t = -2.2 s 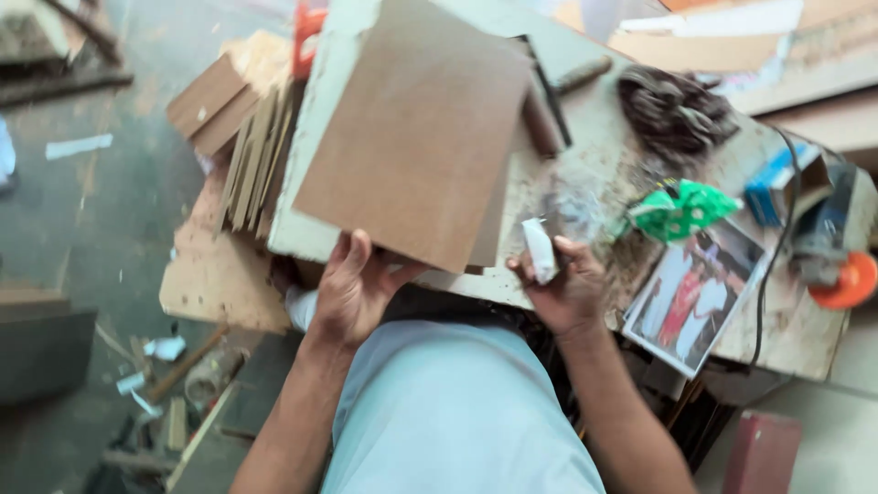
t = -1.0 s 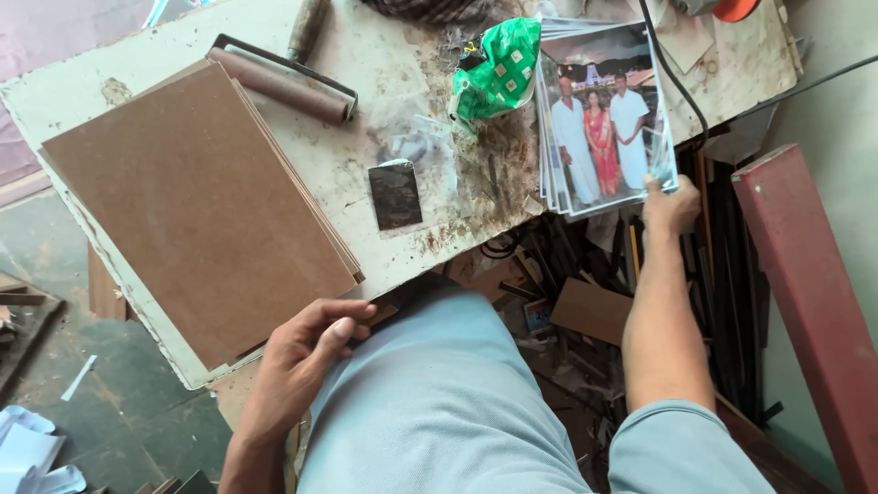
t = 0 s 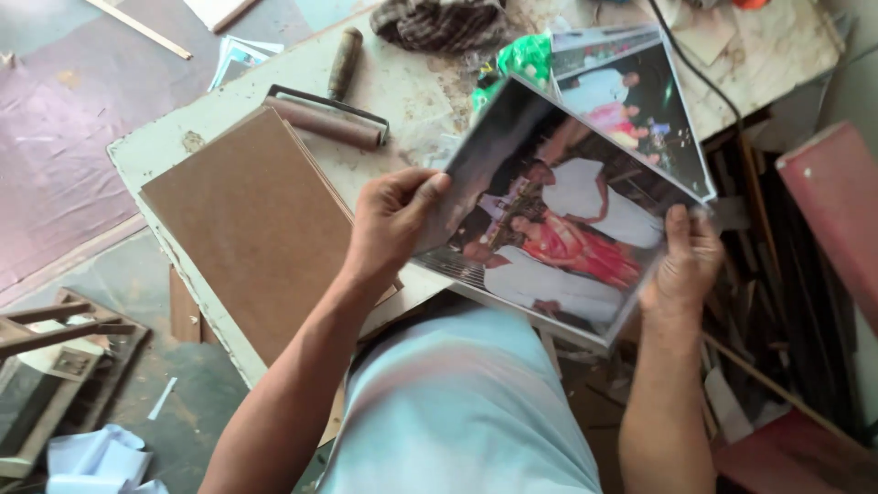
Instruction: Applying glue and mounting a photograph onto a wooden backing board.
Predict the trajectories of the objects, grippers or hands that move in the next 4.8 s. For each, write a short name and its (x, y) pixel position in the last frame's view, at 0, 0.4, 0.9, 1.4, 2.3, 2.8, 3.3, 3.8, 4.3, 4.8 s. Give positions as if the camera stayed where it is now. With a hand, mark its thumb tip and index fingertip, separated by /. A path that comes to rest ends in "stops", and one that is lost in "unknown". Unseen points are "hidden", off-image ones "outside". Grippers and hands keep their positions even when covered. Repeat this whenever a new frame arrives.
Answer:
photograph of three people: (556, 213) (485, 203) (488, 213) (502, 227) (505, 245) (514, 221) (512, 222) (511, 232) (227, 229) (222, 199)
clear plastic film: hidden hidden hidden hidden hidden hidden hidden (635, 215) (743, 335) (743, 465)
left hand: (446, 180)/(454, 182) (365, 192)/(362, 196) (338, 215)/(355, 215) (356, 227)/(360, 219) (381, 260)/(388, 257) (366, 252)/(375, 240) (359, 249)/(382, 251) (362, 246)/(369, 245) (21, 224)/(23, 210) (67, 107)/(72, 98)
right hand: (670, 211)/(672, 208) (597, 227)/(603, 228) (612, 207)/(609, 211) (621, 203)/(619, 212) (592, 214)/(590, 219) (616, 199)/(625, 209) (616, 203)/(626, 214) (649, 216)/(643, 223) (766, 358)/(765, 359) (439, 239)/(433, 204)

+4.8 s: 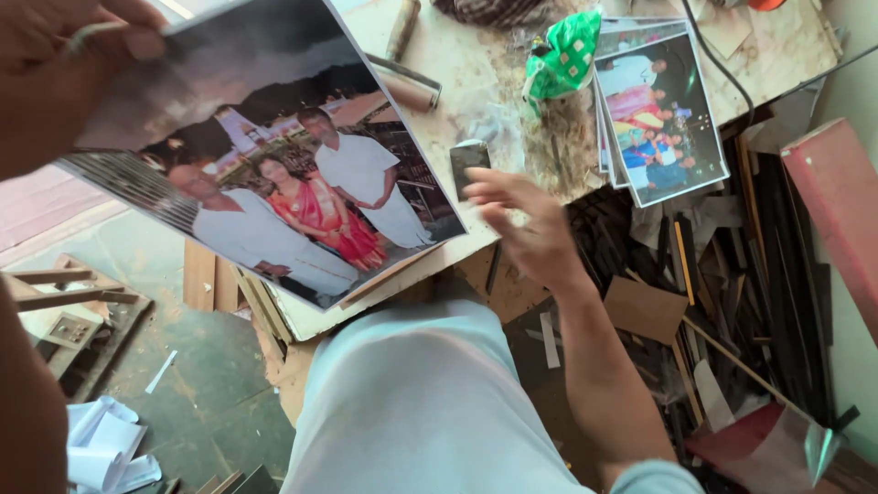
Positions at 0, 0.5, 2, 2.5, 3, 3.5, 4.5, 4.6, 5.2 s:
photograph of three people: (268, 158) (284, 159) (283, 174) (287, 175) stops
left hand: (129, 45)/(134, 36) (151, 233)/(127, 227) (273, 283)/(273, 282) stops
right hand: (488, 214)/(482, 180) (402, 194)/(402, 187) (388, 198)/(394, 196) stops

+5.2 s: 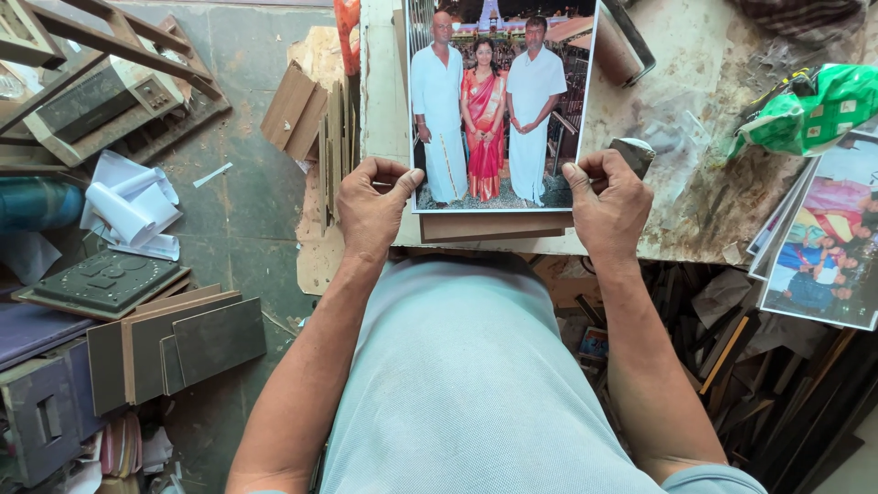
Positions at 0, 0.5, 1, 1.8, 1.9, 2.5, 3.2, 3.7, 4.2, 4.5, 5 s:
photograph of three people: (497, 85) (500, 87) (496, 91) (503, 77) (505, 76) (506, 93) (506, 97) (508, 95) (509, 94) (508, 95) (517, 67)
left hand: (418, 174)/(408, 175) (420, 174)/(406, 165) (419, 173)/(410, 160) (423, 168)/(413, 159) (423, 168)/(413, 158) (436, 23)/outside outside outside outside outside (427, 163)/(410, 153)
right hand: (566, 167)/(578, 171) (569, 166)/(578, 166) (568, 166)/(571, 165) (573, 159)/(576, 162) (574, 160)/(579, 164) (582, 22)/(595, 24) outside outside outside outside (595, 142)/(612, 125)

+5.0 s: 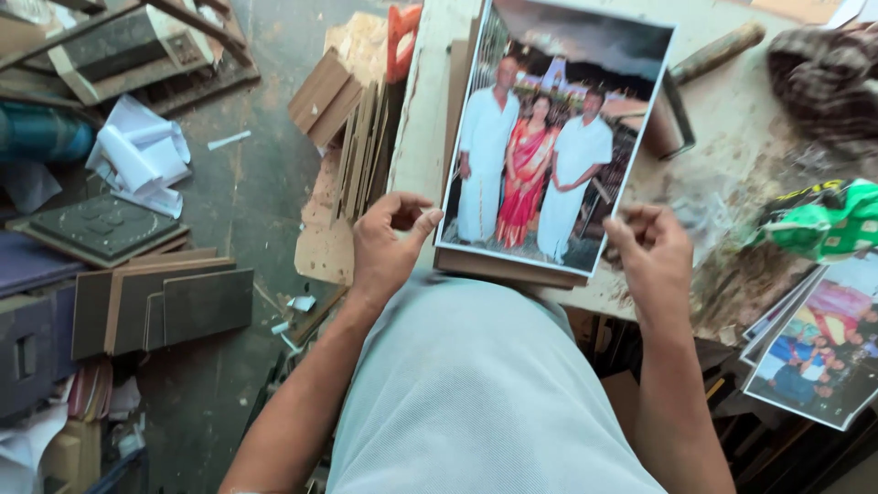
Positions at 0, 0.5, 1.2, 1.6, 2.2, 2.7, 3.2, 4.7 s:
photograph of three people: (549, 134) (546, 145) (544, 143) (543, 148) stops
left hand: (443, 212)/(428, 197) (440, 229)/(428, 231) (441, 224)/(434, 231) stops
right hand: (609, 218)/(629, 204) (583, 261)/(584, 266) (584, 255)/(582, 260) (586, 258)/(583, 260) (587, 259)/(584, 260) stops

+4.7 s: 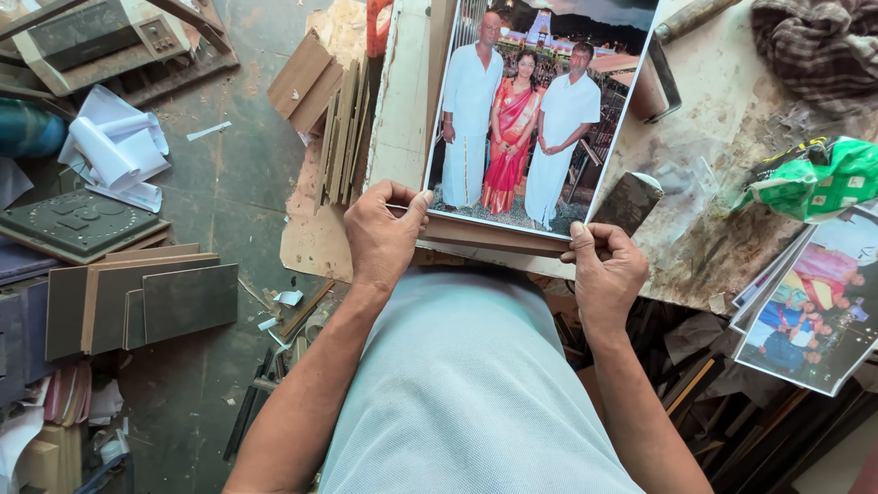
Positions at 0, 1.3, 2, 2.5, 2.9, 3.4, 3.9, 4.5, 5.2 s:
photograph of three people: (532, 110) (527, 104) (526, 108) (524, 116) (533, 106) (525, 112) (525, 129) (555, 101) (531, 118)
hand roller with wooden handle: (656, 74) (656, 74) (656, 74) (656, 74) (656, 74) (637, 62) (722, 171) (660, 85) (548, 237)
left hand: (429, 194)/(420, 204) (464, 11)/outside outside (619, 32)/outside (571, 210)/(590, 98) (473, 235)/(401, 152) (467, 250)/(408, 166) (508, 233)/(441, 132) (487, 266)/(422, 157)
right hand: (575, 226)/(575, 232) (570, 230)/(569, 240) (568, 229)/(570, 245) (561, 232)/(566, 242) (611, 201)/(606, 208) (656, 14)/(684, 36) (798, 133)/(791, 154) (723, 19)/(725, 38) (574, 207)/(577, 217)

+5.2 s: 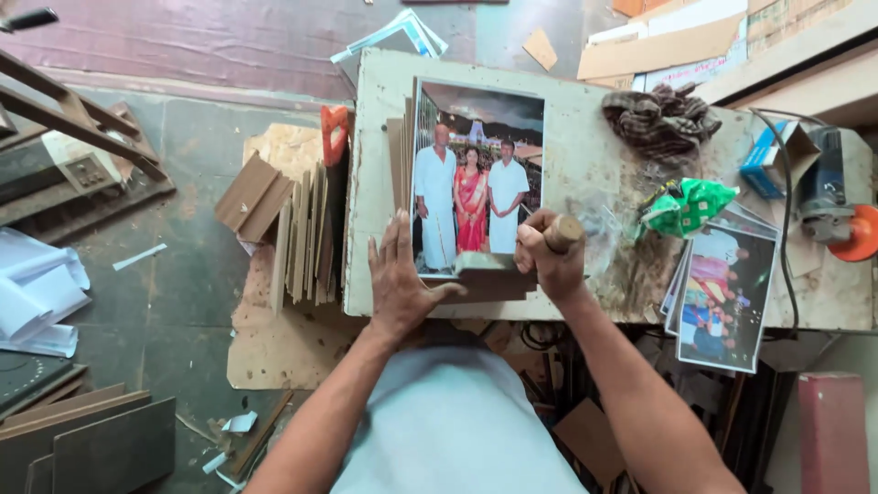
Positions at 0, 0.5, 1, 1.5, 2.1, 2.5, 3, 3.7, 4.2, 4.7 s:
photograph of three people: (477, 176) (483, 171) (477, 186) (480, 176) (493, 185) (476, 175) (472, 181) (471, 174) (473, 159) (471, 174)
hand roller with wooden handle: (510, 258) (508, 68) (485, 257) (489, 60) (471, 269) (455, 242) (425, 64) (574, 87) (542, 134) (547, 281)
left hand: (467, 296)/(401, 216) (467, 278)/(403, 207) (468, 294)/(404, 223) (467, 279)/(402, 208) (462, 290)/(372, 231) (465, 279)/(375, 219) (472, 231)/(398, 182) (461, 214)/(396, 171) (463, 216)/(409, 174) (450, 221)/(399, 185)
right hand: (525, 227)/(529, 235) (511, 28)/(519, 36) (497, 222)/(500, 229) (492, 16)/(499, 39) (475, 244)/(478, 252) (438, 217)/(437, 213) (415, 17)/(424, 38) (608, 10)/(610, 30) (588, 77)/(563, 98) (581, 234)/(567, 252)

